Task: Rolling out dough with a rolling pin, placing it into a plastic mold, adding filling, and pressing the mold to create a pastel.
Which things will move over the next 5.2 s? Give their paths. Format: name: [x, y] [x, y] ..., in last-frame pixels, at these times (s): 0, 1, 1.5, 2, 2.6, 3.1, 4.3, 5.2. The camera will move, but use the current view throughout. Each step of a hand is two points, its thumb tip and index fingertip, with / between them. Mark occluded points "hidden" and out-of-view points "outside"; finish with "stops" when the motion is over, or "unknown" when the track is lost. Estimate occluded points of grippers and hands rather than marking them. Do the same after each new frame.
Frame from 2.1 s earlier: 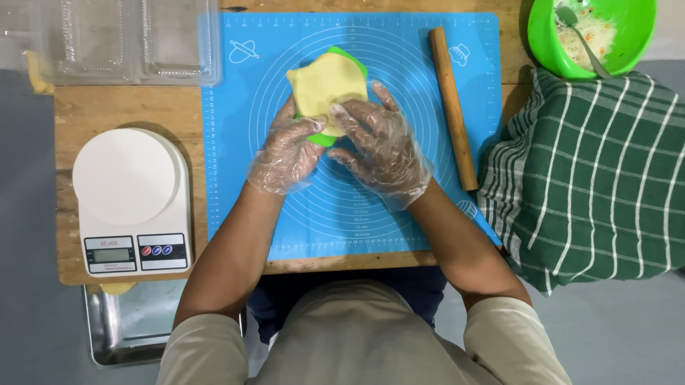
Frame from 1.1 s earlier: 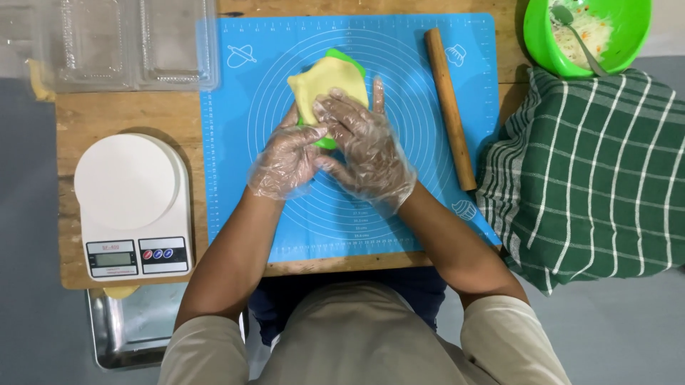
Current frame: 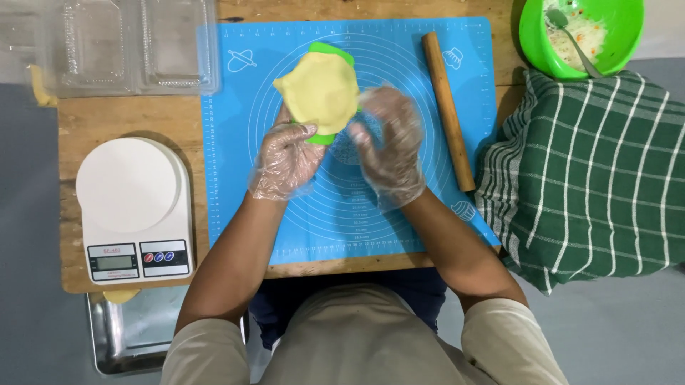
green plastic pastry mold: [324, 93] [348, 116] [344, 126] [340, 124] [354, 136] [349, 141] [325, 103] [327, 110]
yellow dough sheet: [320, 92] [349, 119] [346, 129] [343, 127] [354, 147] [351, 146] [327, 102] [330, 109]
left hand: [316, 128]/[310, 74] [336, 113]/[327, 95] [336, 116]/[325, 94] [335, 108]/[321, 86] [350, 128]/[345, 99] [340, 122]/[344, 125] [303, 91]/[304, 76] [304, 102]/[308, 87]
right hand: [347, 123]/[354, 97] [355, 111]/[365, 87] [353, 120]/[355, 97] [349, 115]/[355, 93] [356, 118]/[356, 97] [362, 124]/[361, 88] [315, 145]/[312, 123] [311, 157]/[316, 105]

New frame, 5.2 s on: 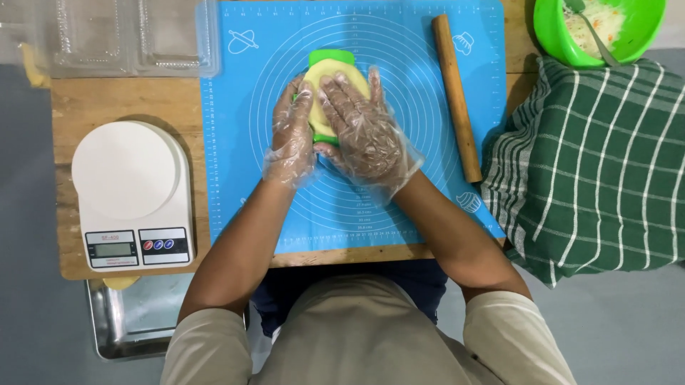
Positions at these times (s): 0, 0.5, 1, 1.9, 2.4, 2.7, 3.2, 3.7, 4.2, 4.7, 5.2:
yellow dough sheet: [334, 95] [334, 98] [333, 98] [327, 103] [328, 103] [334, 101] [333, 101] [321, 104] [326, 100] [329, 89] [329, 91]
left hand: [307, 88]/[310, 72] [309, 89]/[313, 72] [312, 82]/[320, 69] [299, 77]/[309, 66] [301, 85]/[316, 73] [312, 91]/[324, 62] [320, 98]/[325, 77] [315, 88]/[317, 67] [318, 91]/[323, 77] [311, 87]/[334, 72] [310, 91]/[329, 75]
right hand: [314, 145]/[320, 91] [308, 148]/[309, 96] [312, 151]/[310, 110] [328, 133]/[324, 121] [332, 133]/[327, 121] [322, 137]/[323, 113] [321, 134]/[325, 109] [328, 148]/[330, 114] [327, 151]/[322, 114] [327, 134]/[327, 107] [333, 126]/[333, 113]

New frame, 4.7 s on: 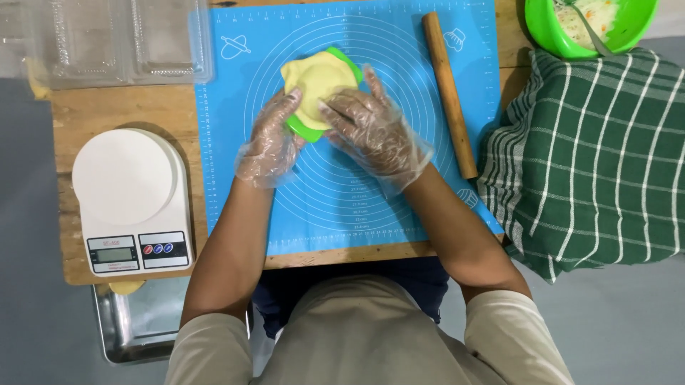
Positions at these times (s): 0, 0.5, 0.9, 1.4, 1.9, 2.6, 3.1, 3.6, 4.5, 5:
green plastic pastry mold: [322, 94] [322, 96] [325, 99] [321, 93] [316, 103] [307, 110] [304, 111] [305, 106] [315, 88] [320, 63]
yellow dough sheet: [319, 90] [318, 92] [329, 94] [324, 90] [318, 101] [309, 109] [304, 110] [305, 104] [316, 86] [320, 59]
metal spoon: [588, 26] [588, 26] [588, 26] [588, 26] [588, 26] [588, 26] [588, 26] [588, 26] [591, 1] outside
left hand: [300, 89]/[324, 73] [300, 92]/[319, 76] [311, 104]/[319, 83] [309, 107]/[315, 87] [294, 96]/[311, 81] [279, 90]/[304, 87] [275, 86]/[307, 73] [279, 89]/[297, 76] [286, 80]/[301, 46] [293, 55]/[297, 17]
right hand: [319, 135]/[318, 108] [324, 127]/[322, 113] [309, 131]/[314, 105] [314, 135]/[320, 104] [317, 147]/[316, 115] [317, 161]/[316, 116] [321, 156]/[323, 116] [323, 153]/[323, 111] outside [573, 5]/[581, 9]

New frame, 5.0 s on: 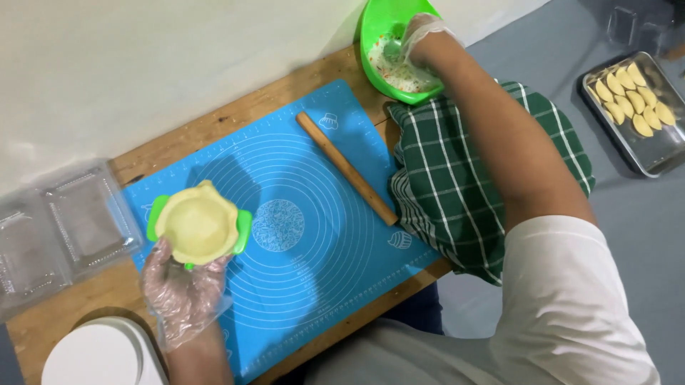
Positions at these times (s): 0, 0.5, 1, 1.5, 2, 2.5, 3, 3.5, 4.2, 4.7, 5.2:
green plastic pastry mold: [199, 226] [210, 220] [241, 206] [270, 183] [317, 130] [372, 77] [383, 79] [382, 82] [371, 81] [311, 131] [250, 211]
yellow dough sheet: [197, 224] [209, 218] [241, 204] [270, 181] [319, 127] [375, 73] [383, 77] [382, 80] [372, 79] [312, 128] [251, 210]
metal spoon: [412, 43] [427, 31] [420, 45] [421, 41] [428, 36] outside [440, 25] [438, 30] [446, 15] [415, 54] [397, 83]
left hand: [167, 240]/[167, 201] [177, 229]/[179, 193] [208, 207]/[220, 182] [238, 180]/[255, 156] [295, 118]/[300, 99] [355, 54]/[353, 57] [359, 54]/[363, 59] [359, 58]/[367, 60] [348, 62]/[355, 64] [284, 122]/[301, 112] [215, 209]/[245, 190]
right hand: [409, 53]/[418, 51] [408, 44]/[412, 47] [379, 58]/[388, 52] [374, 59]/[402, 62] [383, 51]/[402, 48] outside [397, 47]/[396, 50] [397, 31]/[396, 39] [421, 10]/[421, 18] [415, 48]/[404, 44] [291, 165]/[284, 163]

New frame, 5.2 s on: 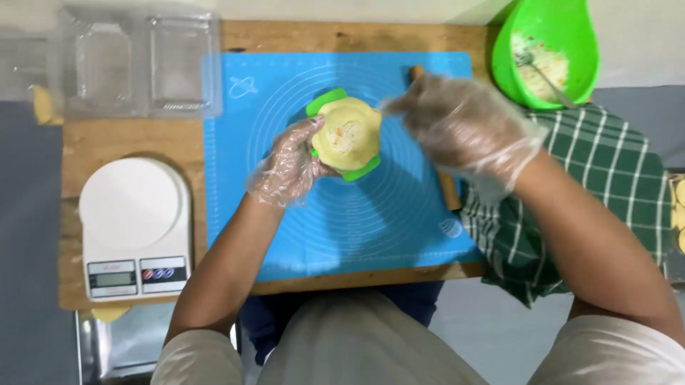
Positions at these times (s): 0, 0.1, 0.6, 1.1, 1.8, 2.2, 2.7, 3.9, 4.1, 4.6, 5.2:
green plastic pastry mold: [345, 135] [332, 140] [308, 149] [309, 146] [311, 143] [313, 144] [311, 144] [312, 142] [310, 140] [309, 141] [278, 107]
yellow dough sheet: [347, 134] [334, 140] [308, 149] [311, 145] [311, 143] [312, 145] [310, 145] [313, 142] [311, 140] [310, 141] [279, 104]
left hand: [321, 116]/[344, 113] [311, 117]/[325, 117] [285, 127]/[297, 121] [285, 120]/[305, 116] [287, 125]/[303, 121] [290, 124]/[305, 118] [289, 122]/[304, 117] [285, 123]/[301, 120] [284, 120]/[301, 121] [284, 121]/[305, 120] [255, 115]/[259, 95]
right hand: [409, 106]/[397, 103] [381, 124]/[372, 119] [322, 153]/[325, 148] [343, 159]/[343, 156] [331, 138]/[332, 143] [315, 151]/[304, 143] [304, 149]/[298, 147] [342, 141]/[338, 136] [352, 133]/[351, 136] [339, 136]/[340, 131] [316, 108]/[322, 111]

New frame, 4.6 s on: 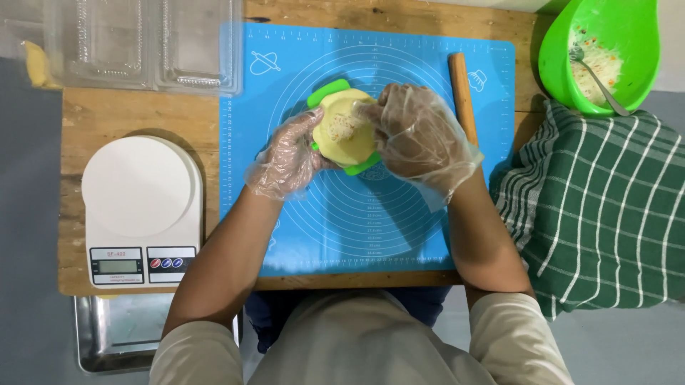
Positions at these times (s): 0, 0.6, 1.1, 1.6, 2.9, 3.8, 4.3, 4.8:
green plastic pastry mold: [346, 127] [315, 85] [321, 86] [328, 92] [322, 94] [341, 109] [350, 128] [354, 127]
yellow dough sheet: [347, 127] [317, 83] [325, 84] [333, 88] [327, 91] [338, 86] [346, 117] [348, 123]
left hand: [323, 103]/[342, 104] [291, 92]/[296, 70] [304, 99]/[295, 65] [317, 105]/[306, 69] [304, 102]/[300, 69] [360, 121]/[303, 49] [368, 142]/[349, 110] [373, 137]/[343, 118]
right hand: [377, 125]/[379, 120] [355, 91]/[358, 95] [353, 92]/[360, 94] [360, 85]/[367, 78] [362, 87]/[361, 84] [368, 86]/[354, 81] [370, 96]/[364, 102] [388, 95]/[371, 102]

